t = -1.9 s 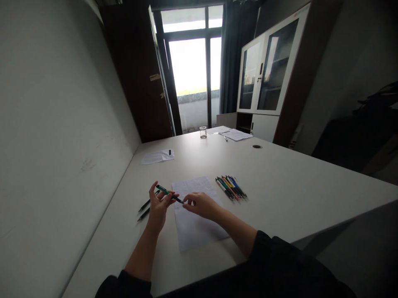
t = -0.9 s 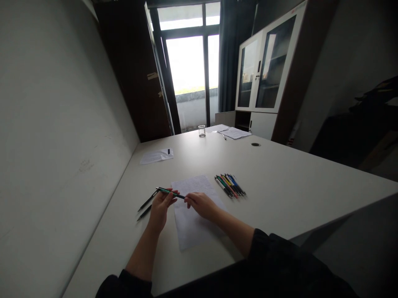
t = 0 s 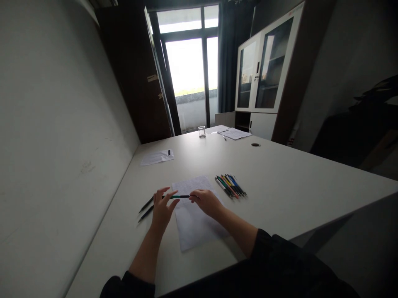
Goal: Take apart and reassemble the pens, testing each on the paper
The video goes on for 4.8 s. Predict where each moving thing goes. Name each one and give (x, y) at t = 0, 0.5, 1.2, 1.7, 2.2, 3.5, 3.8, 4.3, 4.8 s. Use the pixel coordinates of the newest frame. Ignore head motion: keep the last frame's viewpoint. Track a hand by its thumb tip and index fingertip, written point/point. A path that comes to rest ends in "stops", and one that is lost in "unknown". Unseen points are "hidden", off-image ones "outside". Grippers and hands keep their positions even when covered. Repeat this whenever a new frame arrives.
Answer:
left hand: (178, 200)/(176, 191) (180, 204)/(182, 199) (181, 204)/(183, 199) (181, 204)/(183, 199) (180, 204)/(182, 200) (179, 205)/(185, 197) (177, 206)/(187, 198) (174, 206)/(186, 196) (167, 204)/(178, 193)
right hand: (191, 198)/(189, 199) (190, 197)/(191, 203) (190, 200)/(190, 198) (189, 200)/(189, 201) (190, 198)/(190, 201) (191, 198)/(189, 197) (191, 196)/(189, 195) (192, 194)/(191, 194) (189, 210)/(184, 213)

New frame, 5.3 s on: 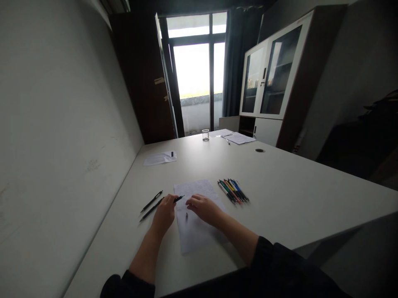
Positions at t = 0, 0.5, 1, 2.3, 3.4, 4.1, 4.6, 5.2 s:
green pen barrel: hidden hidden hidden hidden hidden (181, 205) (186, 209) (201, 201)
black pen grip sleeve: (178, 199) (183, 202) hidden hidden (180, 201) (188, 203) (192, 207) (198, 191)
thin pen ink refill: hidden hidden hidden (185, 197) (199, 196) (201, 218) stops
left hand: (173, 205)/(179, 199) (178, 207)/(186, 202) (176, 207)/(188, 199) (174, 206)/(184, 198) (176, 205)/(182, 201) (182, 208)/(186, 204) (188, 212)/(188, 210) (179, 203)/(180, 196)
right hand: (189, 207)/(186, 206) (191, 201)/(189, 201) (192, 199)/(191, 199) (194, 212)/(193, 212) (208, 196)/(207, 196) (208, 213)/(203, 213) (196, 210)/(196, 210) (205, 211)/(204, 210)

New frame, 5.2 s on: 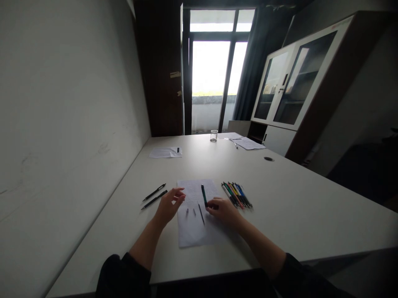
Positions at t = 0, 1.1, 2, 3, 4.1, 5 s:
green pen barrel: (205, 199) (209, 196) (195, 200) (198, 205) (178, 189) (179, 190)
black pen grip sleeve: (203, 189) (210, 185) (206, 199) (206, 206) (218, 194) (213, 206)
left hand: (184, 197)/(184, 191) (181, 195)/(183, 194) (190, 203)/(191, 199) (193, 208)/(196, 204) (176, 196)/(178, 193) (177, 196)/(178, 194)
right hand: (208, 209)/(206, 208) (208, 203)/(207, 203) (209, 202)/(206, 199) (207, 209)/(203, 205) (222, 194)/(216, 189) (215, 210)/(210, 205)

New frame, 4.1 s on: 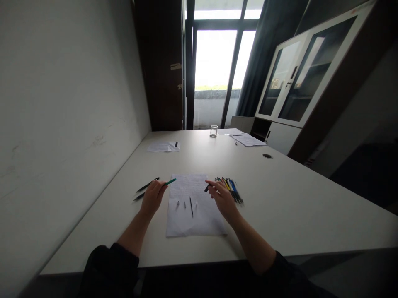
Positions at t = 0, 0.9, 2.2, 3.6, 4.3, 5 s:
green pen barrel: (169, 182) (169, 183) (188, 192) (186, 191) (182, 184) (189, 185)
black pen grip sleeve: (207, 188) (202, 199) stops
left hand: (166, 188)/(168, 185) (166, 189)/(168, 186) (177, 196)/(180, 190) (177, 197)/(179, 195) (173, 191)/(174, 190) (172, 190)/(172, 191)
right hand: (211, 188)/(206, 183) (204, 204)/(199, 198) (205, 195)/(201, 192) (201, 188)/(196, 184) (194, 179)/(190, 176) (202, 185)/(202, 185)

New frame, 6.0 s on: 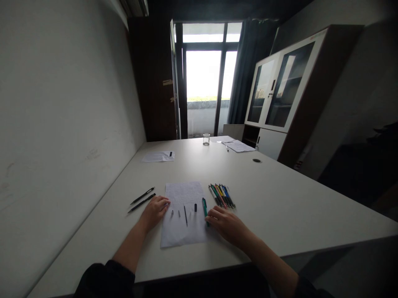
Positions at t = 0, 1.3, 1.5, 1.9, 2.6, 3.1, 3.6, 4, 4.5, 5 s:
green pen barrel: (205, 209) (206, 211) (206, 211) (206, 211) (211, 208) (206, 195) (179, 197) stops
black pen grip sleeve: (195, 208) (195, 208) (195, 208) (195, 208) (195, 208) (195, 208) (195, 208) (195, 208) (194, 205) (190, 196)
left hand: (168, 206)/(172, 204) (167, 211)/(171, 206) (167, 210)/(171, 206) (167, 211)/(171, 206) (167, 211)/(170, 207) (166, 206)/(170, 199) (174, 206)/(176, 196) stops
right hand: (213, 221)/(207, 222) (219, 227)/(208, 222) (219, 227)/(208, 222) (218, 227)/(208, 222) (215, 224)/(214, 227) (218, 199)/(216, 198) (186, 196)/(185, 195) (198, 198)/(197, 198) (196, 203)/(195, 203) (195, 197)/(194, 196)

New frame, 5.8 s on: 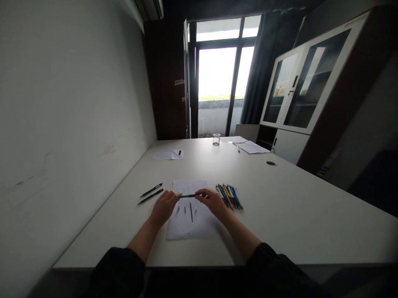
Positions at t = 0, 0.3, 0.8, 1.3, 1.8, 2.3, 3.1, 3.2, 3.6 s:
small pale pen insert: (196, 212) (196, 212) (195, 206) (194, 200) (194, 197) (193, 196) hidden hidden hidden
right hand: (197, 197)/(196, 195) (192, 199)/(191, 196) (196, 210)/(194, 206) (196, 200)/(194, 200) (196, 198)/(195, 197) (196, 197)/(195, 195) (195, 199)/(194, 199) (195, 200)/(193, 200) (193, 212)/(189, 211)

